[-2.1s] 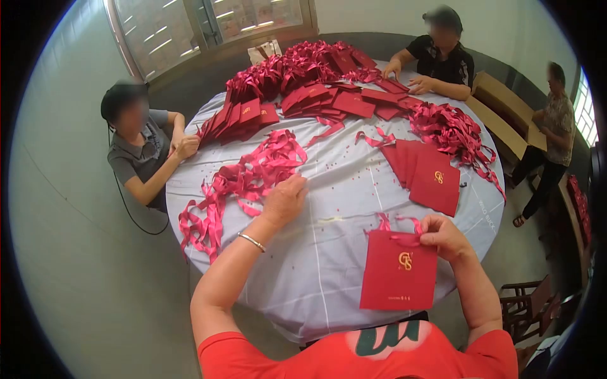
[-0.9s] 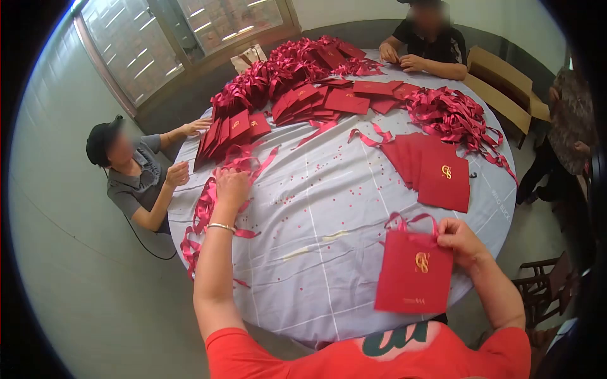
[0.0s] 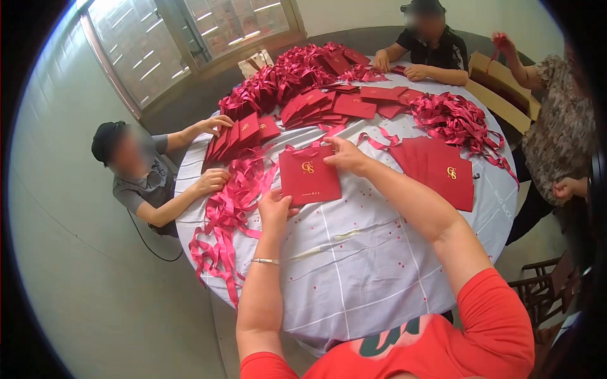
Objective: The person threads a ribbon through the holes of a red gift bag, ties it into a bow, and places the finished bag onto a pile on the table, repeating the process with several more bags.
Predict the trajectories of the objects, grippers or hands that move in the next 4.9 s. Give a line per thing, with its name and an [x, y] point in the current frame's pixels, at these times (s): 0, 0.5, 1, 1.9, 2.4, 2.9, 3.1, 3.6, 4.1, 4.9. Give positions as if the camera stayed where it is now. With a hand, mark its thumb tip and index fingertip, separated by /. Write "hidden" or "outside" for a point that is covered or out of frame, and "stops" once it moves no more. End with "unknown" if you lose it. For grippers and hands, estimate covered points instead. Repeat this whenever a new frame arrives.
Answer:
red gift bag with gold logo: [451, 181] [451, 181] [455, 189] [426, 266] [417, 273] [413, 272] [410, 273] [409, 279] [410, 283] [414, 293]
pink satin ribbon: hidden hidden hidden hidden hidden hidden hidden [449, 140] [455, 224] [442, 216]
pink satin ribbon: hidden hidden hidden hidden hidden hidden hidden hidden [470, 228] [455, 207]
left hand: [290, 194]/[287, 188] [287, 203]/[275, 195] [314, 215]/[308, 209] [420, 233]/[416, 229] [414, 240]/[409, 238] [413, 240]/[406, 239] [415, 240]/[407, 239] [412, 244]/[404, 242] [413, 252]/[401, 249] [413, 262]/[411, 260]
right hand: [325, 161]/[321, 142] [361, 199]/[355, 179] [439, 214]/[447, 189] [407, 282]/[401, 273] [448, 157]/[446, 154] [430, 134]/[434, 131] [432, 131]/[436, 130] [451, 134]/[454, 142] [461, 208]/[468, 207] [440, 235]/[444, 231]

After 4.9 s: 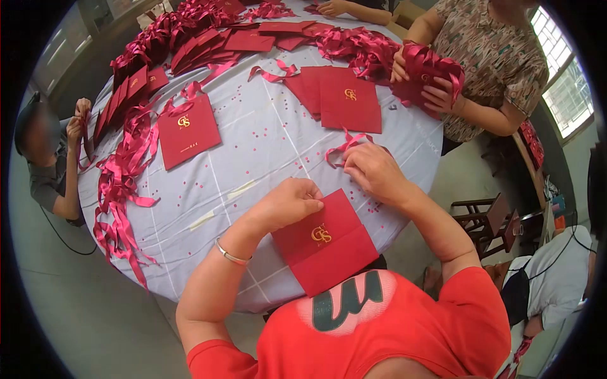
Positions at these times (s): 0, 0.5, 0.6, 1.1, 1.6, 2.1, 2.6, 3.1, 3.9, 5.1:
red gift bag with gold logo: [324, 243] [326, 239] [327, 238] [329, 240] [326, 245] [332, 254] [334, 254] [332, 252] [327, 248] [328, 242]
pink satin ribbon: [349, 148] [361, 155] [363, 157] [365, 162] [364, 162] [360, 214] [358, 214] [350, 196] [357, 209] [317, 189]
left hand: [318, 205]/[316, 203] [318, 205]/[326, 205] [319, 204]/[327, 204] [322, 205]/[334, 205] [323, 208]/[333, 207] [337, 219]/[330, 211] [334, 218]/[326, 211] [329, 217]/[323, 212] [325, 210]/[321, 208] [293, 217]/[303, 208]
right hand: [349, 171]/[352, 166] [353, 178]/[351, 172] [352, 195]/[352, 188] [341, 207]/[341, 202] [335, 202]/[338, 193] [336, 203]/[329, 202] [327, 207]/[318, 195] [326, 149]/[325, 141] [401, 212]/[387, 212] [337, 204]/[341, 198]

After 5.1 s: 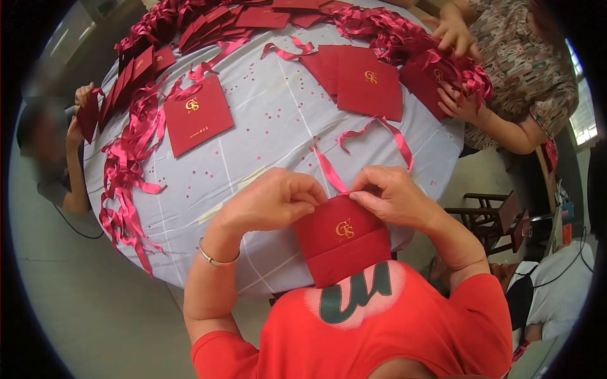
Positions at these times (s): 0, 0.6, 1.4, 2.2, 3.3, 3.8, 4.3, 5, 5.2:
red gift bag with gold logo: [343, 238] [344, 236] [340, 240] [344, 243] [357, 243] stops
pink satin ribbon: [335, 180] [339, 180] [331, 178] [329, 169] [347, 229] [340, 221] [340, 223] [343, 213] [348, 213]
left hand: [308, 210]/[318, 199] [308, 208]/[316, 212] [305, 208]/[314, 211] [311, 217]/[314, 213] [322, 225]/[316, 214] [325, 223]/[316, 212] [321, 224]/[316, 214] [325, 226]/[325, 215] [324, 224]/[325, 216]
right hand: [355, 197]/[360, 191] [359, 188]/[358, 182] [327, 217]/[327, 213] [327, 210]/[332, 205] [319, 175]/[316, 167] [320, 159]/[319, 153] [320, 162]/[320, 159] [329, 140]/[333, 137] [367, 143]/[370, 136]

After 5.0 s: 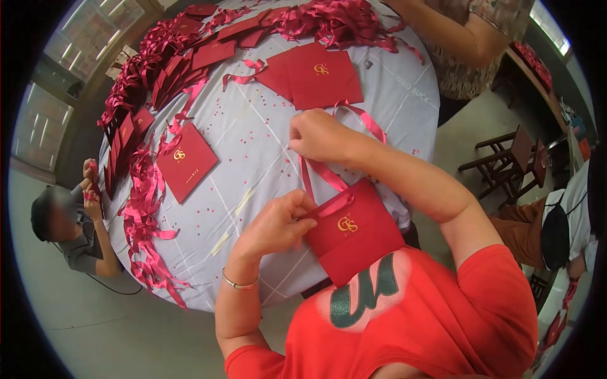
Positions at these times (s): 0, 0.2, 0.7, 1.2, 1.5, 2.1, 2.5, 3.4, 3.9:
red gift bag with gold logo: [353, 232] [351, 231] [343, 230] [343, 230] [343, 229] [340, 229] [339, 229] [336, 230] [301, 175]
pink satin ribbon: [334, 206] [333, 205] [327, 202] [328, 202] [323, 202] [322, 203] [320, 204] [322, 202] [257, 157]
left hand: [313, 224]/[310, 213] [311, 221]/[311, 214] [291, 204]/[287, 195] [306, 192]/[294, 200] [301, 216]/[293, 210] [304, 215]/[295, 206] [302, 214]/[295, 209] [298, 216]/[291, 213] [242, 182]/[246, 184]
right hand: [295, 144]/[299, 140] [323, 135]/[326, 127] [382, 189]/[375, 181] [338, 177]/[338, 173] [340, 192]/[343, 184] [342, 197]/[343, 191] [341, 199]/[343, 192] [347, 173]/[338, 153] [391, 202]/[341, 161]

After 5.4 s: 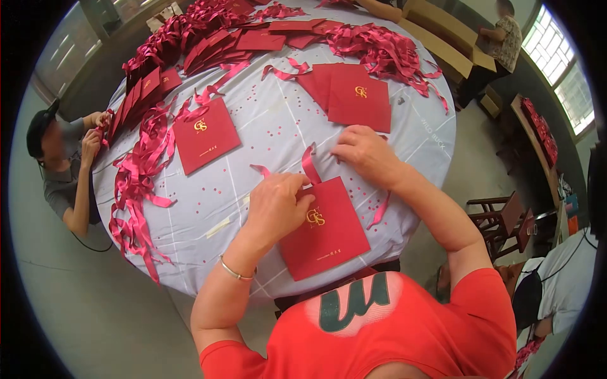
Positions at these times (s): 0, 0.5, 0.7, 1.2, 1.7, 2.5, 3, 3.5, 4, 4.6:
red gift bag with gold logo: [320, 228] [321, 238] [320, 234] [318, 234] [317, 236] [318, 241] [323, 245] stops
pink satin ribbon: [383, 204] [378, 165] [377, 164] [374, 167] [376, 168] [380, 173] [376, 211] [351, 197] [334, 196] [336, 201]
left hand: [309, 198]/[306, 187] [312, 206]/[312, 205] [311, 203]/[316, 202] [306, 202]/[316, 201] [308, 202]/[316, 202] [315, 206]/[316, 204] [321, 211]/[318, 205] [323, 212]/[317, 210] [322, 214]/[321, 210] [322, 212]/[316, 211]
right hand: [344, 157]/[336, 151] [343, 201]/[341, 193] [340, 199]/[338, 190] [336, 197]/[334, 190] [335, 200]/[333, 194] [330, 211]/[334, 197] [330, 201]/[321, 201] [318, 178]/[318, 171] [300, 148]/[303, 142] [351, 206]/[348, 196]

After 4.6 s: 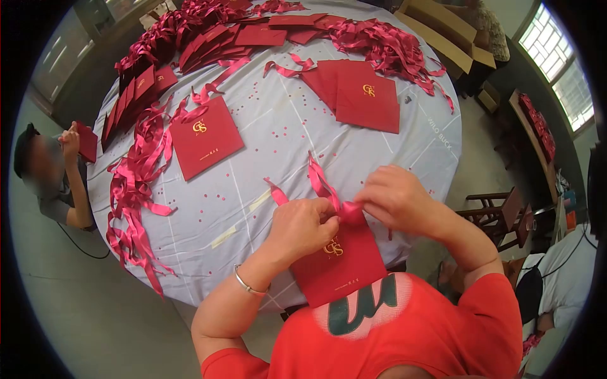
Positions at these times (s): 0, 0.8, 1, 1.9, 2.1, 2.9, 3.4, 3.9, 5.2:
pink satin ribbon: [316, 183] [317, 182] [317, 182] [318, 183] [320, 184] [322, 186] [328, 188] [327, 182] [327, 182]
pink satin ribbon: [349, 208] [349, 233] [349, 233] [369, 215] [347, 220] [359, 238] [365, 233] [339, 202] [339, 197]
left hand: [335, 219]/[328, 217] [336, 218]/[329, 217] [336, 219]/[328, 217] [323, 224]/[326, 214] [320, 223]/[325, 212] [309, 227]/[319, 226] [306, 231]/[318, 232] [308, 228]/[316, 228] [311, 228]/[316, 225]
right hand: [366, 214]/[364, 203] [372, 276]/[381, 268] [373, 278]/[381, 270] [405, 206]/[402, 200] [370, 212]/[371, 211] [352, 222]/[350, 215] [354, 215]/[352, 212] [345, 221]/[338, 218] [333, 231]/[338, 228]

